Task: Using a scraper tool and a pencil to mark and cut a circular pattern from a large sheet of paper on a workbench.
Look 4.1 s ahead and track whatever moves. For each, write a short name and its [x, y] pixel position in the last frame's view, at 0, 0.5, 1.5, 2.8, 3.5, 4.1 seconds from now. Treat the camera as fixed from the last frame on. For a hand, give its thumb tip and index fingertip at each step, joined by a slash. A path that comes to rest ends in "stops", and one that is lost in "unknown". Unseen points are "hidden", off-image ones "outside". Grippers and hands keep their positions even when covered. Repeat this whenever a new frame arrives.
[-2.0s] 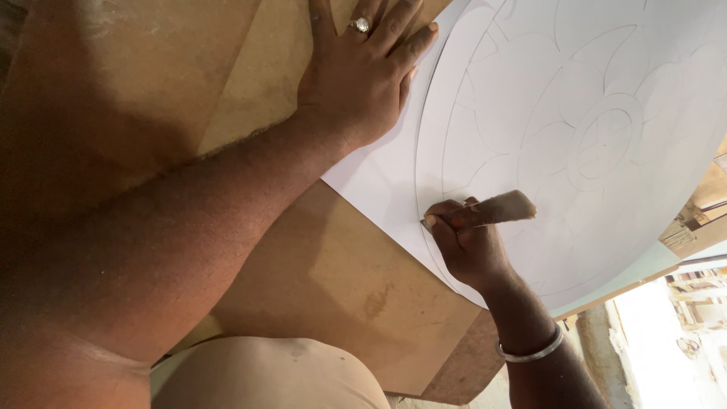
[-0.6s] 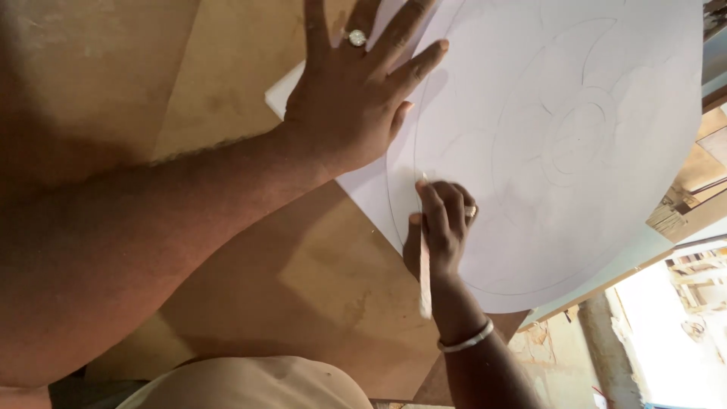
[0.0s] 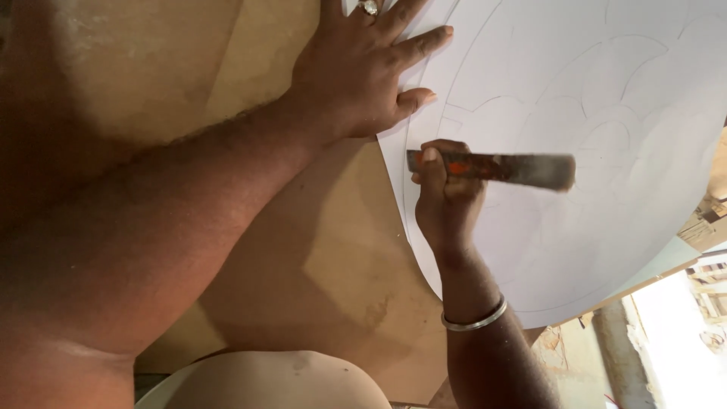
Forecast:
flat metal scraper tool with orange mark: [491, 167] [494, 138] [490, 115] [478, 143] [472, 167] [471, 186]
right hand: [435, 152]/[427, 149] [433, 128]/[423, 132] [427, 123]/[418, 135] [418, 154]/[411, 163] [415, 176]/[411, 191] [414, 193]/[410, 198]

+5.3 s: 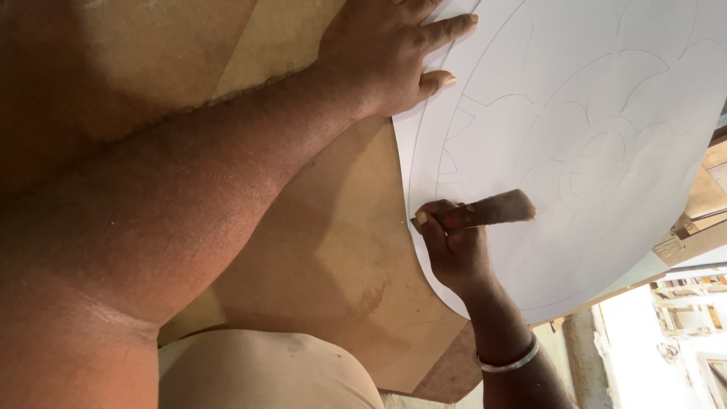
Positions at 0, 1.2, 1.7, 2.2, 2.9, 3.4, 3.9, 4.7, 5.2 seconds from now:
flat metal scraper tool with orange mark: [476, 212] [488, 266] [483, 279] [482, 286] [479, 292] [491, 236] [488, 216] [483, 208] [479, 203]
large round white paper with pencil pattern: [577, 157] [577, 157] [577, 157] [577, 157] [577, 157] [594, 192] [572, 182] stops
white paper corner offcut: [403, 130] [403, 130] outside outside hidden hidden hidden hidden hidden
left hand: [450, 83]/[469, 13] [444, 90]/[467, 28] unknown
right hand: [422, 214]/[419, 220] [434, 240]/[429, 240] [435, 246]/[431, 240] [438, 249]/[435, 243] [440, 251]/[443, 235] [447, 198]/[446, 191] [436, 187]/[431, 184] [429, 184]/[422, 183] [422, 184]/[415, 187]

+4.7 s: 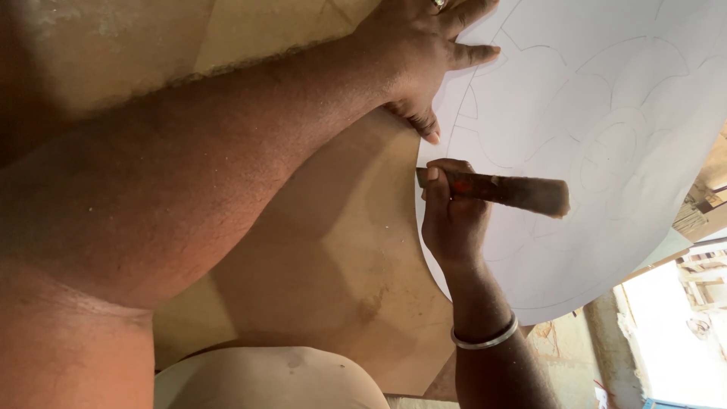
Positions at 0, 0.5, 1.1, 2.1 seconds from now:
right hand: [434, 169]/[427, 169] [428, 170]/[421, 174] [427, 176]/[420, 180] [417, 226]/[420, 195]

